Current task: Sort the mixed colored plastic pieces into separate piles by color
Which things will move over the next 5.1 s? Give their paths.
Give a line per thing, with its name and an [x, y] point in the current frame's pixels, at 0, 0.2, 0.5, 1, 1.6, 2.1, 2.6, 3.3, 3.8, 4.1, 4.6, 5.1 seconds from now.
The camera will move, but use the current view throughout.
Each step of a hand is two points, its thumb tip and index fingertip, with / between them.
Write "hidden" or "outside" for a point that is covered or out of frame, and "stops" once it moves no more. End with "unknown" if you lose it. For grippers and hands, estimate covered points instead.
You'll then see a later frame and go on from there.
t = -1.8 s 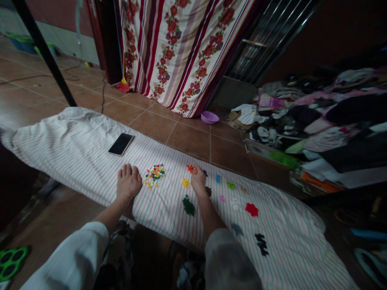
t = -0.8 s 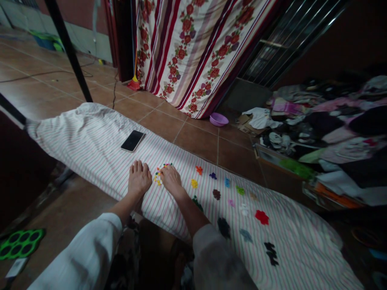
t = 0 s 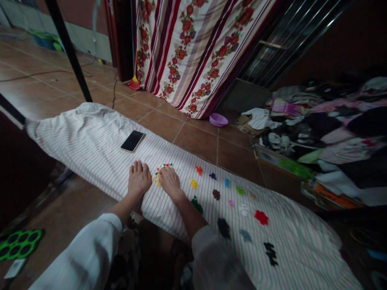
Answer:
small orange plastic piece: [160, 173] [161, 172] [180, 169] [202, 174] [202, 174] hidden hidden hidden hidden hidden hidden hidden
small orange plastic piece: hidden hidden hidden hidden hidden hidden [166, 167] [172, 165] [197, 168] [197, 168] hidden hidden
right hand: [161, 175]/[158, 172] [163, 173]/[160, 172] [181, 169]/[178, 168] [205, 177]/[201, 172] [203, 178]/[202, 170] [189, 171]/[184, 169] [169, 168]/[166, 168] [173, 167]/[171, 166] [200, 166]/[198, 166] [199, 167]/[196, 167] [197, 167]/[193, 164] [164, 170]/[164, 169]

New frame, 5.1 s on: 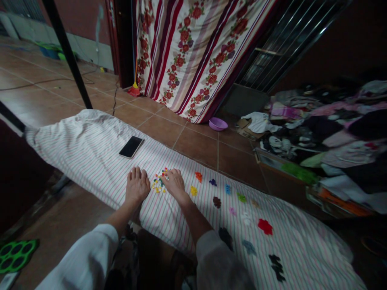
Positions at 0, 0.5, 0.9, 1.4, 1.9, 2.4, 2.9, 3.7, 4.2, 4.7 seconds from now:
small orange plastic piece: hidden [164, 175] [169, 175] [190, 172] [197, 171] hidden hidden hidden hidden hidden
small orange plastic piece: hidden hidden hidden hidden hidden hidden [155, 173] [192, 175] [203, 180] [203, 179]
right hand: [162, 176]/[163, 175] [164, 175]/[162, 175] [170, 177]/[166, 174] [191, 173]/[187, 170] [198, 172]/[195, 170] [185, 173]/[180, 171] [156, 175]/[154, 175] [192, 176]/[191, 174] [205, 181]/[202, 179] unknown

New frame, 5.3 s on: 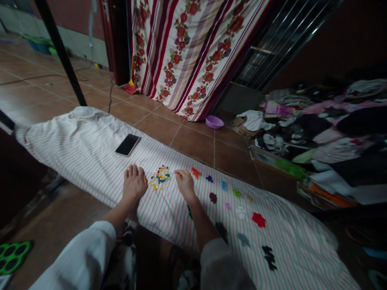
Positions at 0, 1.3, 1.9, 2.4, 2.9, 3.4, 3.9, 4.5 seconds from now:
small red plastic piece: [163, 166] [163, 165] [184, 174] [255, 215] [265, 224] hidden hidden hidden
right hand: [178, 174]/[173, 173] [163, 167]/[161, 167] [186, 177]/[182, 174] [259, 217]/[254, 214] [269, 226]/[263, 221] [230, 201]/[228, 201] [172, 181]/[169, 181] [160, 171]/[158, 171]

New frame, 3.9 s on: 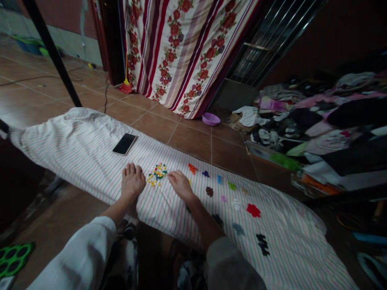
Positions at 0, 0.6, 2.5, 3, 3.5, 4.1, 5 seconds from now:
small red plastic piece: hidden [156, 167] [255, 211] [257, 213] [259, 213] hidden hidden
right hand: [169, 177]/[167, 178] [157, 168]/[156, 168] [256, 212]/[253, 209] [262, 213]/[257, 210] [262, 216]/[258, 212] [203, 188]/[199, 187] [159, 172]/[157, 173]

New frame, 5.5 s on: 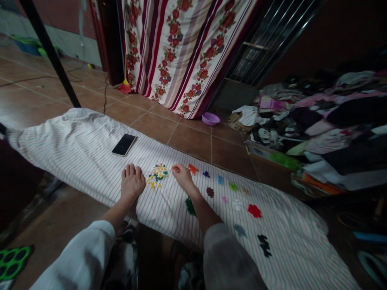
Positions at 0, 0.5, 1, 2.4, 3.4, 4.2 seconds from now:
small orange plastic piece: [173, 168] [197, 168] [196, 167] hidden hidden hidden
small yellow plastic piece: hidden hidden hidden [162, 189] [192, 182] [189, 180]
right hand: [174, 171]/[171, 169] [200, 168]/[197, 167] [198, 168]/[195, 166] [163, 191]/[160, 190] [196, 186]/[189, 181] [190, 183]/[186, 180]

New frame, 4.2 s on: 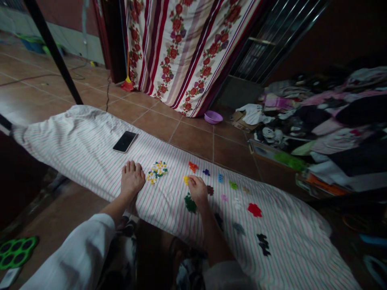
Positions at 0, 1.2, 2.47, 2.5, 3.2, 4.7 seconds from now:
small pink plastic piece: hidden [150, 168] [205, 184] [209, 185] [225, 194] hidden
right hand: [190, 181]/[186, 178] [153, 169]/[150, 170] [204, 187]/[203, 185] [208, 188]/[207, 186] [228, 198]/[223, 192] [206, 179]/[202, 177]

